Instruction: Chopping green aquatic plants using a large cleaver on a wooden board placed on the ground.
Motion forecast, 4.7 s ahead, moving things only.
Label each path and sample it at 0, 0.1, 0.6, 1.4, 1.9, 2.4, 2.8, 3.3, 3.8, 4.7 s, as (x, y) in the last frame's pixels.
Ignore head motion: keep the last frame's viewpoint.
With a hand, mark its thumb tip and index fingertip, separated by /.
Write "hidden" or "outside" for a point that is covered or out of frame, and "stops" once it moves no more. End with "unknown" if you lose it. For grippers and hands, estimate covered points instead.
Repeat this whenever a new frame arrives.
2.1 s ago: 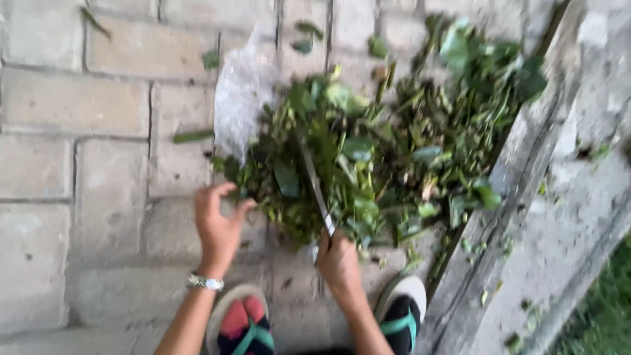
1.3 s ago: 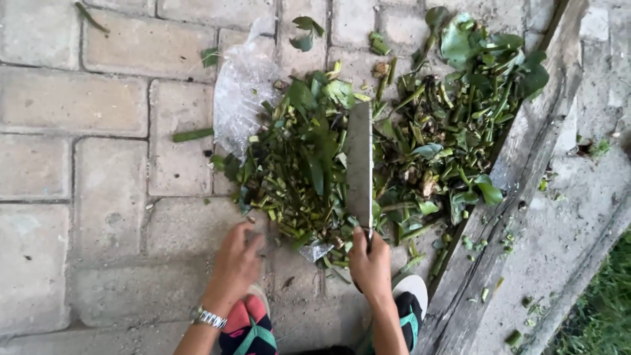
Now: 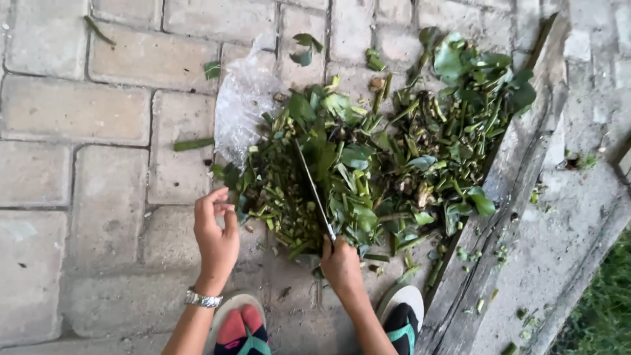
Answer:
large steel cleaver: (315, 195) (323, 181) (346, 189) (393, 219) (364, 186) (325, 205) (330, 191) (307, 185) (399, 221) (339, 183)
pile of chopped leafy green plants: (306, 173) (306, 173) (306, 173) (336, 176) (318, 173) (310, 178) stops
left hand: (227, 206)/(224, 189) (227, 207)/(224, 191) (262, 220)/(265, 206) (290, 248)/(291, 216) (284, 246)/(288, 221) (235, 233)/(235, 214) (221, 226)/(220, 207) (216, 227)/(214, 209) (233, 231)/(231, 211) (234, 229)/(230, 210)
right hand: (331, 237)/(336, 242) (336, 235)/(341, 246) (345, 242)/(345, 255) (385, 247)/(382, 265) (372, 237)/(372, 251) (333, 249)/(338, 259) (345, 232)/(347, 240) (317, 236)/(320, 247) (378, 259)/(370, 274) (376, 238)/(370, 239)

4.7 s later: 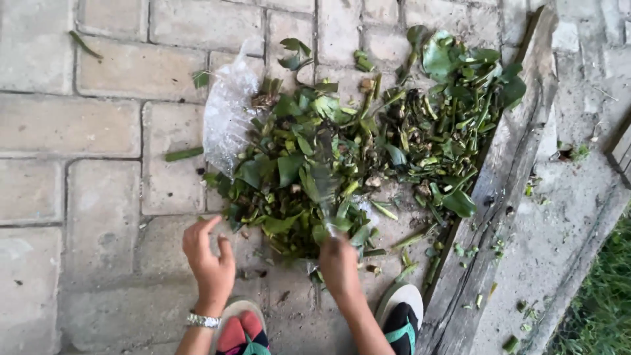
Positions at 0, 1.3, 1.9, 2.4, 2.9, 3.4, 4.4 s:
large steel cleaver: (324, 187) (351, 156) (327, 205) (263, 237) (366, 183) (338, 189) (330, 196)
left hand: (223, 238)/(218, 220) (193, 244)/(187, 228) (198, 240)/(194, 224) (204, 239)/(200, 224) (200, 241)/(194, 225) (197, 240)/(193, 228) (195, 236)/(190, 222)
right hand: (364, 238)/(358, 240) (336, 236)/(338, 253) (337, 250)/(338, 259) (305, 279)/(312, 280) (375, 241)/(371, 257) (344, 247)/(345, 260) (342, 246)/(343, 266)

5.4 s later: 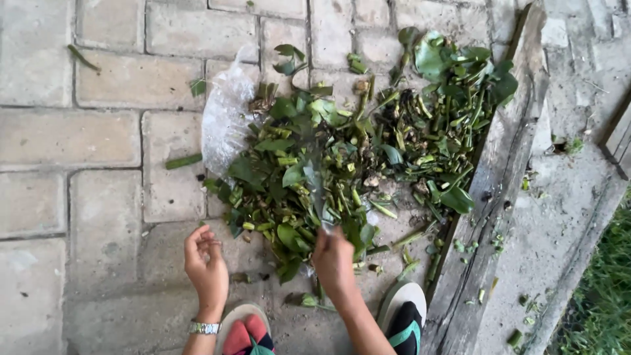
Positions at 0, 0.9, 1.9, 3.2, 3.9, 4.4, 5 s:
large steel cleaver: (317, 187) (338, 186) (370, 192) (350, 191) (333, 194) (312, 202) (412, 192)
left hand: (213, 242)/(206, 229) (250, 226)/(254, 213) (283, 208)/(288, 191) (180, 211)/(168, 198) (182, 220)/(171, 207) (189, 225)/(181, 211) (314, 316)/(335, 293)
right hand: (326, 231)/(324, 240) (346, 251)/(349, 254) (357, 258)/(353, 244) (357, 248)/(360, 255) (348, 239)/(347, 248) (336, 248)/(340, 256) (401, 245)/(396, 261)

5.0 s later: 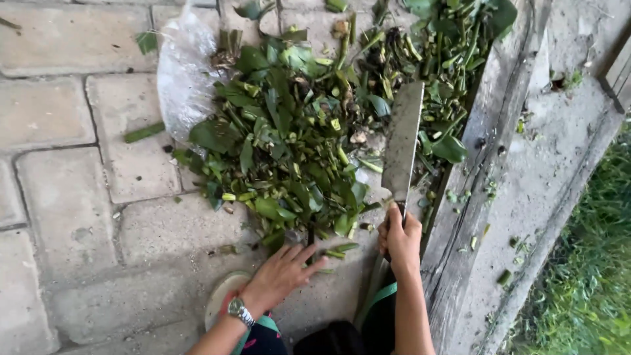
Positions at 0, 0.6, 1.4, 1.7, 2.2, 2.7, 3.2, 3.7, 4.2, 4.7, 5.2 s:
large steel cleaver: (402, 148) (404, 164) (312, 169) (345, 135) (344, 151) (299, 167) (300, 169) (299, 170) (301, 172) (295, 161) (295, 175)
pile of chopped leafy green plants: (281, 148) (280, 150) (260, 152) (260, 152) (262, 151) (262, 155) (263, 157) (262, 160) (262, 157) (252, 155) (252, 155)
left hand: (304, 283)/(324, 259) (302, 241)/(316, 235) (178, 193)/(163, 175) (173, 197)/(159, 180) (258, 182)/(255, 167) (267, 178)/(265, 178) (270, 176)/(264, 177) (270, 179)/(268, 179) (271, 177)/(266, 177) (240, 174)/(234, 171) (183, 185)/(162, 182)
right hand: (392, 207)/(387, 224) (395, 217)/(389, 236) (330, 218)/(333, 223) (343, 210)/(342, 226) (338, 218)/(333, 232) (316, 213)/(318, 222) (315, 216)/(318, 224) (313, 214)/(318, 224) (312, 220)/(317, 229) (311, 219)/(314, 228) (315, 226)/(314, 234)

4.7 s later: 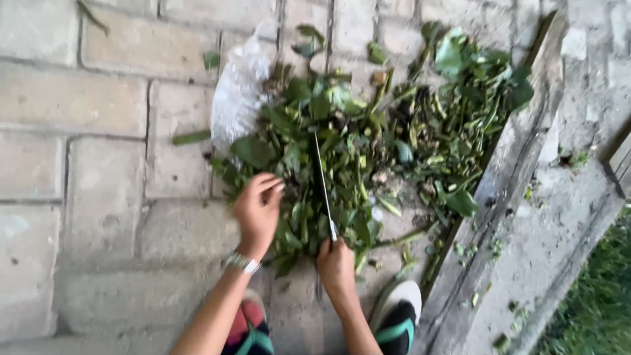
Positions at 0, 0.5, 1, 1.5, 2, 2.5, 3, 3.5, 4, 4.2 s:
large steel cleaver: (323, 187) (321, 199) (322, 199) (375, 208) (360, 178) (360, 152) (341, 163) (342, 149) (341, 158) (337, 178)
pile of chopped leafy green plants: (301, 170) (301, 170) (301, 170) (320, 177) (313, 167) (309, 185) stops
left hand: (280, 190)/(276, 186) (230, 191)/(212, 185) (226, 194)/(211, 186) (271, 136)/(270, 118) (283, 102)/(279, 85) (300, 174)/(294, 136) (224, 184)/(210, 154) (225, 187)/(210, 159) stops
right hand: (330, 244)/(332, 253) (333, 251)/(330, 259) (331, 250)/(333, 259) (419, 249)/(430, 255) (373, 229)/(371, 237) (388, 215)/(383, 227) (373, 209)/(379, 217) (368, 205)/(373, 215) (365, 216)/(370, 224) (360, 228)/(362, 233)

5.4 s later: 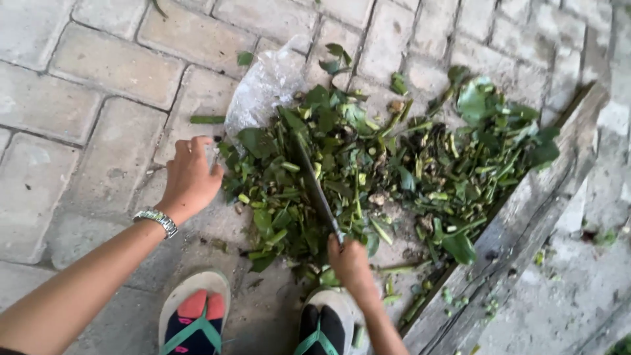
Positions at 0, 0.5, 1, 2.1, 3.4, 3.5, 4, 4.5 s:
large steel cleaver: (315, 187) (312, 195) (315, 201) (292, 246) (329, 212) (336, 194) (363, 163) (335, 161)
left hand: (216, 169)/(203, 141) (216, 169)/(202, 143) (213, 168)/(199, 144) (183, 154)/(174, 143) (220, 160)/(209, 149) (222, 162)/(211, 150) (223, 164)/(212, 153) (224, 168)/(213, 156)
right hand: (335, 239)/(341, 250) (329, 242)/(337, 254) (334, 246)/(341, 258) (325, 281)/(333, 283) (348, 253)/(355, 264) (356, 246)/(361, 261) (371, 228)/(373, 243) (349, 224)/(354, 239)

